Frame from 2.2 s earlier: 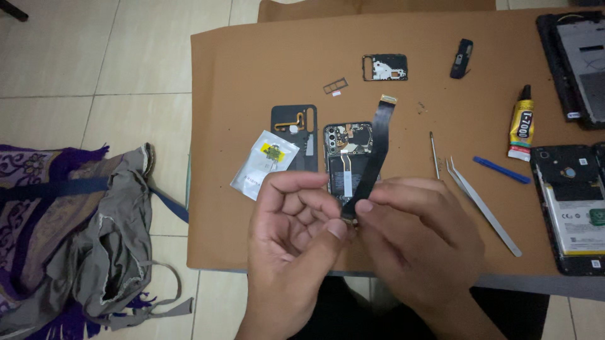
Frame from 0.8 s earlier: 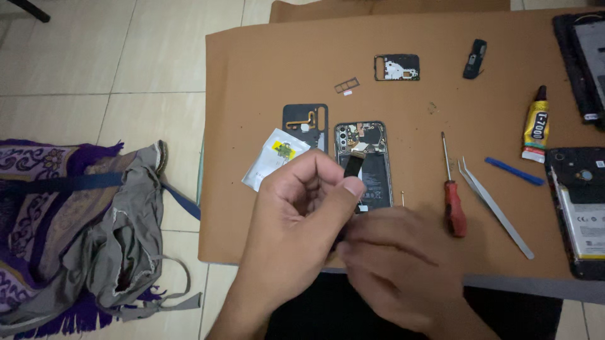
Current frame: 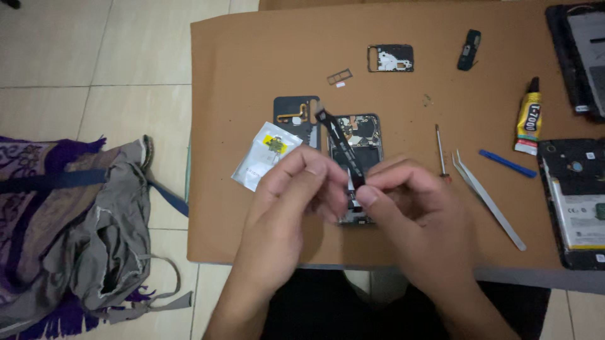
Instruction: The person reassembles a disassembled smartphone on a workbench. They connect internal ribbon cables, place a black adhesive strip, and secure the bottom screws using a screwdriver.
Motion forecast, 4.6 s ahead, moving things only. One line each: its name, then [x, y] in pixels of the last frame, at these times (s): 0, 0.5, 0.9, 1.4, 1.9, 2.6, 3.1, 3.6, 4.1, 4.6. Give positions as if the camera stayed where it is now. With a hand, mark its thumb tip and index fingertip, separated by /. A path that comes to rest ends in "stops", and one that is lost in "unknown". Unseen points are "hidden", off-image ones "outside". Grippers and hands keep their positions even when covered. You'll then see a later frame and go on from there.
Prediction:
black ribbon flex cable: [346, 153] [361, 154] [373, 174] [370, 178] [372, 179] [375, 179] stops
left hand: [318, 164]/[339, 179] [360, 173]/[349, 160] [345, 203]/[343, 193] [348, 236]/[356, 210] [346, 238]/[357, 211] stops
right hand: [363, 195]/[366, 190] [369, 187]/[369, 187] [379, 205]/[382, 205] [371, 206]/[375, 203] [372, 204]/[377, 205] [373, 205]/[381, 207] [374, 208]/[382, 214] [372, 206]/[378, 214] stops

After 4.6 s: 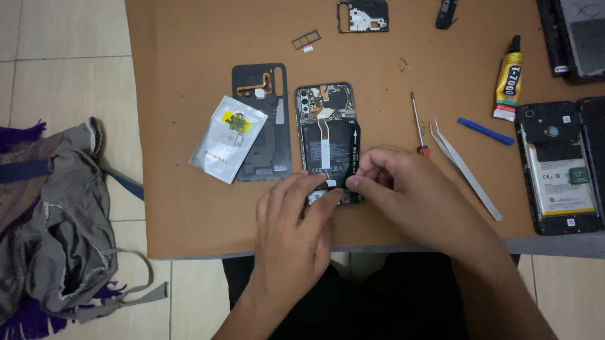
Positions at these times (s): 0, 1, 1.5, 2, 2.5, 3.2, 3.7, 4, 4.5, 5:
right hand: [346, 184]/[358, 191] [349, 186]/[357, 186] [351, 188]/[357, 172] [350, 192]/[356, 172] [352, 188]/[352, 175] [353, 184]/[342, 170] [359, 192]/[346, 173] [356, 195]/[346, 177] [353, 193]/[349, 181] [353, 189]/[350, 180]

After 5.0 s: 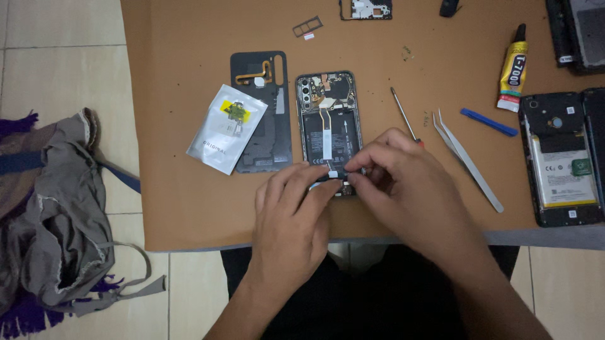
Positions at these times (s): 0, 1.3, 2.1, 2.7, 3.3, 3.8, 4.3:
right hand: [353, 180]/[350, 171] [348, 180]/[351, 172] [352, 181]/[354, 174] [349, 181]/[354, 175] [350, 185]/[356, 177] [349, 183]/[360, 171] [355, 171]/[356, 155]

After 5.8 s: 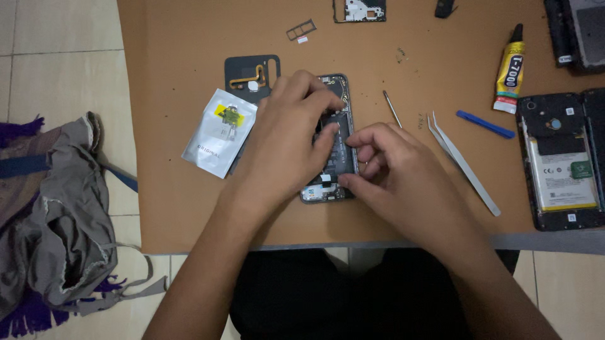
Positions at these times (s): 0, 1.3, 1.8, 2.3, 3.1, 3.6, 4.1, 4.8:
left hand: [334, 130]/[337, 104] [328, 132]/[331, 106] [326, 181]/[332, 147] [322, 196]/[328, 178] [324, 194]/[330, 175] [320, 206]/[328, 187] [315, 212]/[331, 186] [318, 214]/[330, 187]
right hand: [342, 183]/[349, 146] [339, 193]/[335, 154] [352, 190]/[338, 155] [354, 180]/[337, 155] [348, 172]/[348, 132] [345, 177]/[347, 126] [344, 181]/[344, 118] [347, 177]/[347, 115]

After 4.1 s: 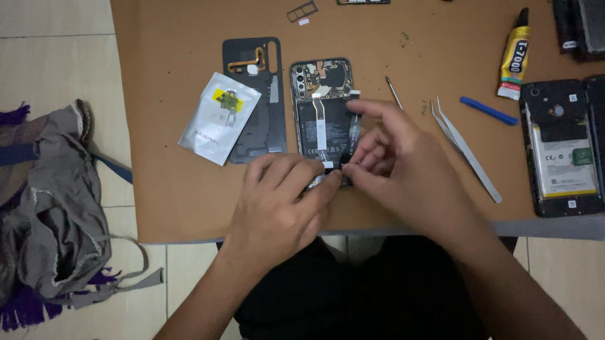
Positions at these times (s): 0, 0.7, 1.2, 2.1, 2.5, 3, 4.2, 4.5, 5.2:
right hand: [348, 171]/[349, 106] [351, 167]/[352, 103] [348, 168]/[350, 107] [349, 172]/[352, 107] [351, 168]/[353, 104] [351, 169]/[349, 113] [349, 174]/[346, 121] stops

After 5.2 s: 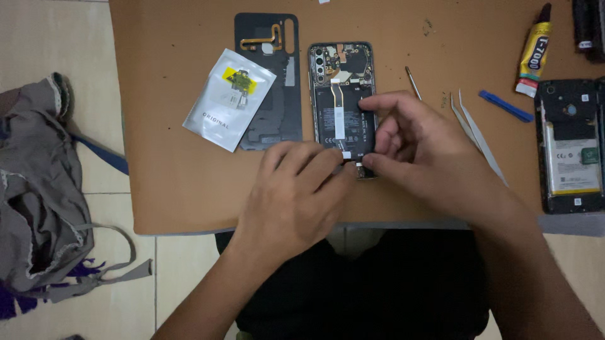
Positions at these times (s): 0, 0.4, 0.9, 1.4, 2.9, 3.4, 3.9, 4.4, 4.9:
left hand: [339, 194]/[351, 170] [339, 193]/[353, 169] [337, 192]/[350, 166] [327, 194]/[340, 163] [345, 143]/[345, 89] [344, 144]/[349, 93] [345, 141]/[347, 89] [344, 138]/[347, 86] [319, 186]/[331, 152]
right hand: [368, 163]/[360, 109] [368, 163]/[361, 110] [363, 166]/[358, 111] [382, 187]/[367, 161] [371, 136]/[361, 92] [365, 94]/[353, 70] [365, 78]/[363, 66] [357, 81]/[360, 67] [447, 83]/[452, 71]

